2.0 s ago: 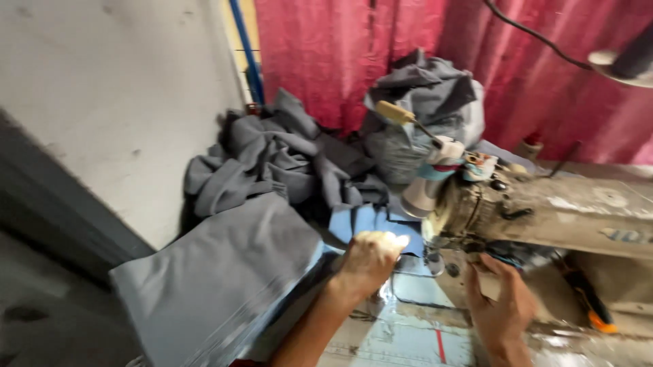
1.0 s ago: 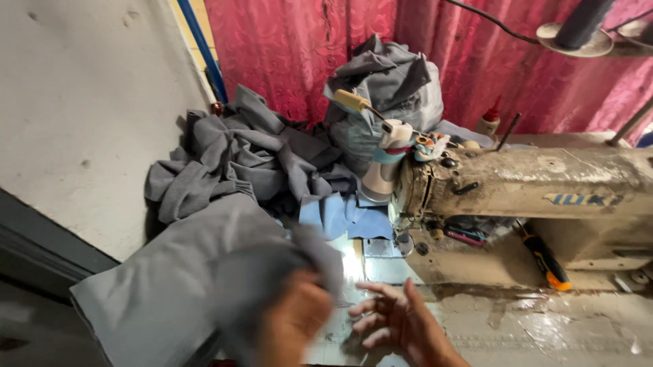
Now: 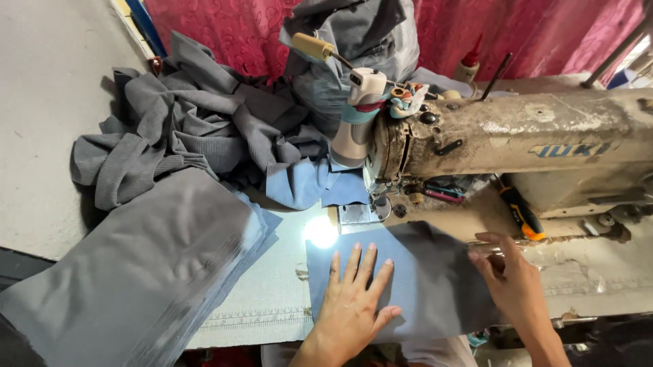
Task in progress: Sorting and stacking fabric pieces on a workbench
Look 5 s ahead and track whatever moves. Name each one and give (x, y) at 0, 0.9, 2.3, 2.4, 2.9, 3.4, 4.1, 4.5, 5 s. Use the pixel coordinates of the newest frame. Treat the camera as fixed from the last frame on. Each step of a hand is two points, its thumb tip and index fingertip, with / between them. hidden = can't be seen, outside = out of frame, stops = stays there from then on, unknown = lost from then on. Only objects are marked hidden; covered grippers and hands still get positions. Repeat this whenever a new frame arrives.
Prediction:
grey ribbed fabric piece: (403, 280) (364, 283) (371, 288) (369, 290) (371, 270) (370, 261) (362, 244) (360, 223) (357, 207)
left hand: (402, 310)/(390, 262) (334, 276)/(325, 246) (370, 285)/(374, 249) (381, 283)/(386, 249) (380, 259)/(381, 229) (376, 252)/(377, 223) (372, 280)/(377, 244) (363, 253)/(368, 219) (359, 224)/(362, 196)
right hand: (473, 258)/(480, 244) (373, 296)/(360, 263) (394, 301)/(388, 272) (398, 294)/(392, 266) (396, 245)/(394, 216) (396, 234)/(392, 207) (397, 284)/(397, 276) (395, 266)/(391, 259) (388, 233)/(387, 230)

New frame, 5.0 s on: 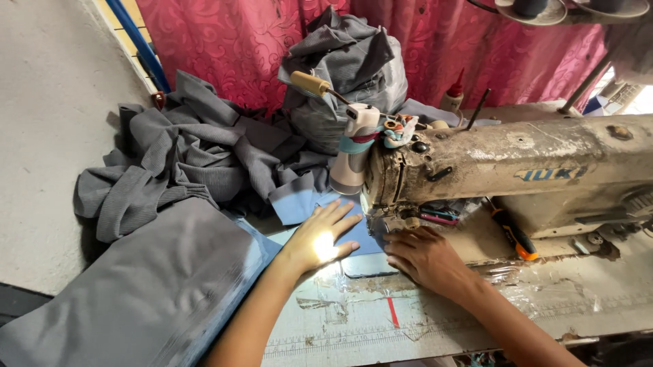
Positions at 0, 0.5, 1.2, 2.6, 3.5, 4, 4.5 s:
grey ribbed fabric piece: (355, 229) (348, 213) (338, 209) (338, 248) (337, 212) stops
grey ribbed fabric piece: (138, 287) (138, 287) (138, 287) (138, 287) (138, 287) (168, 261) (351, 309)
left hand: (357, 247)/(360, 219) (350, 219)/(351, 199) (319, 190)/(333, 178) (318, 252)/(317, 263) unknown
right hand: (386, 255)/(385, 252) (386, 242)/(378, 227) (392, 243)/(384, 222) (373, 273)/(370, 253) (384, 264)/(373, 245) (377, 270)/(367, 268) (389, 310)/(406, 248)

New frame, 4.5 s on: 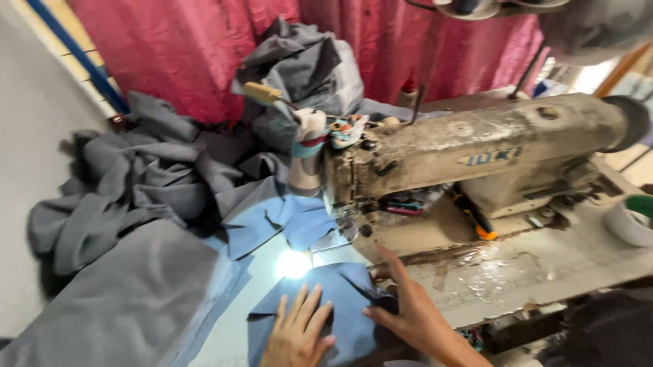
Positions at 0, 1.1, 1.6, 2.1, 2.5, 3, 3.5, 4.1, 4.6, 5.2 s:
grey ribbed fabric piece: (326, 316) (342, 309) (340, 313) (342, 313) (337, 315) (337, 315) (335, 316) (347, 305) (343, 294) (342, 286)
left hand: (336, 339)/(330, 304) (308, 294)/(305, 273) (309, 301)/(294, 270) (315, 313)/(298, 279) (302, 305)/(294, 279) (302, 304)/(308, 311) (300, 310)/(298, 287) (365, 306)/(360, 265) (359, 295)/(352, 254) (353, 282)/(348, 249)
right hand: (366, 311)/(377, 248) (352, 312)/(344, 260) (371, 318)/(365, 289) (381, 308)/(368, 291) (377, 315)/(368, 293) (372, 324)/(364, 294) (376, 322)/(364, 291) (373, 289)/(364, 260) (375, 257)/(366, 236) (368, 250)/(360, 227)

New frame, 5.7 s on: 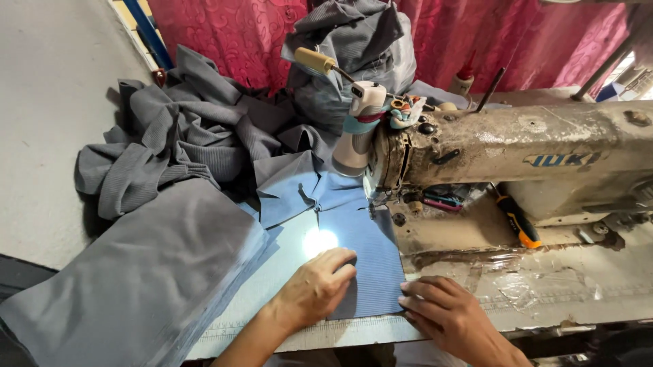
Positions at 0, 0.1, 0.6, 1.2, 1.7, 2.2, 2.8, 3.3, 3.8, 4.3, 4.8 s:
grey ribbed fabric piece: (360, 263) (359, 261) (361, 243) (353, 214) (343, 200) (343, 197) (335, 197) (337, 192) (332, 190) stops
grey ribbed fabric piece: (138, 275) (138, 275) (138, 275) (138, 275) (138, 275) (138, 275) (138, 275) (138, 275) (124, 278) (181, 248) (342, 288)
left hand: (350, 278)/(354, 272) (364, 286)/(366, 271) (367, 271)/(375, 243) (352, 225)/(359, 203) (348, 204)/(356, 187) (342, 147)/(343, 134) (288, 205)/(304, 203) (306, 199)/(315, 191) (228, 243)/(211, 232) (148, 237)/(145, 215) (352, 313)/(344, 273)
right hand: (403, 315)/(399, 300) (403, 316)/(398, 300) (400, 297)/(392, 274) (392, 255)/(381, 225) (381, 230)/(376, 207) (383, 229)/(379, 201) (389, 228)/(383, 199) (390, 229)/(381, 200) (393, 231)/(383, 202) (395, 236)/(385, 228) (392, 282)/(387, 241)

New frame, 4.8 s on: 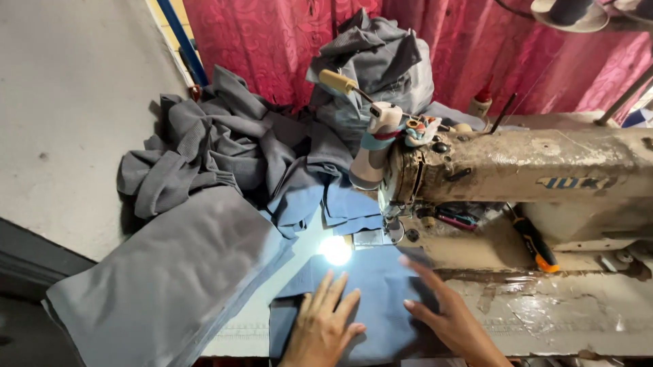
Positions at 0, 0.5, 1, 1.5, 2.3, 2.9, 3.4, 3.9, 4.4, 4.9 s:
grey ribbed fabric piece: (357, 304) (433, 300) (382, 302) (396, 302) (384, 303) (380, 301) (379, 302) (379, 303) (374, 298) (379, 291)
left hand: (365, 331)/(359, 290) (418, 315)/(405, 267) (338, 280)/(340, 267) (361, 273)/(366, 256) (338, 286)/(346, 263) (330, 301)/(332, 284) (352, 334)/(356, 303) (368, 322)/(366, 297) (392, 305)/(391, 267) (396, 296)/(390, 248)
right hand: (406, 302)/(403, 262) (486, 307)/(488, 258) (406, 309)/(397, 267) (435, 309)/(424, 292) (420, 336)/(414, 298) (428, 323)/(418, 296) (416, 335)/(408, 298) (415, 339)/(408, 300) (408, 297)/(401, 269) (402, 276)/(396, 246)

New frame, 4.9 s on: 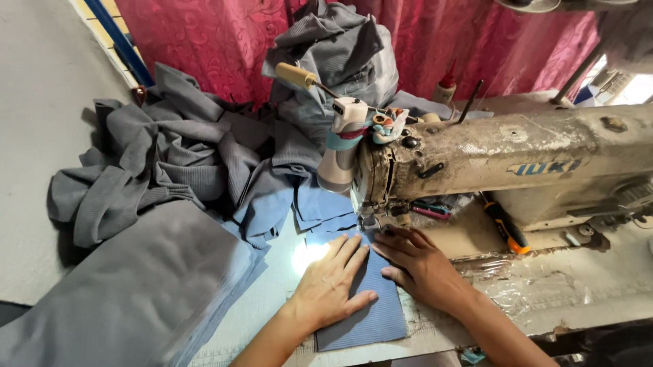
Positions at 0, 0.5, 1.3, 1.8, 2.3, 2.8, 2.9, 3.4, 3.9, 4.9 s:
grey ribbed fabric piece: (359, 291) (359, 283) (351, 252) (345, 222) (335, 210) (327, 216) stops
grey ribbed fabric piece: (128, 291) (128, 291) (128, 291) (128, 291) (128, 291) (121, 303) (120, 302) (171, 255) (323, 306) (371, 300)
left hand: (377, 294)/(367, 245) (375, 283)/(364, 237) (359, 276)/(359, 238) (347, 236)/(351, 207) (336, 218)/(332, 203) (224, 257)/(208, 258) (210, 249)/(203, 252) (139, 265)/(131, 257) (332, 315)/(322, 280) (332, 285)/(332, 261)
right hand: (381, 272)/(373, 242) (381, 261)/(372, 235) (386, 300)/(382, 276) (379, 269)/(372, 236) (377, 254)/(372, 223) (378, 258)/(372, 221) (378, 259)/(373, 223) (387, 265)/(374, 255) (379, 294)/(367, 266) (376, 327)/(364, 273)

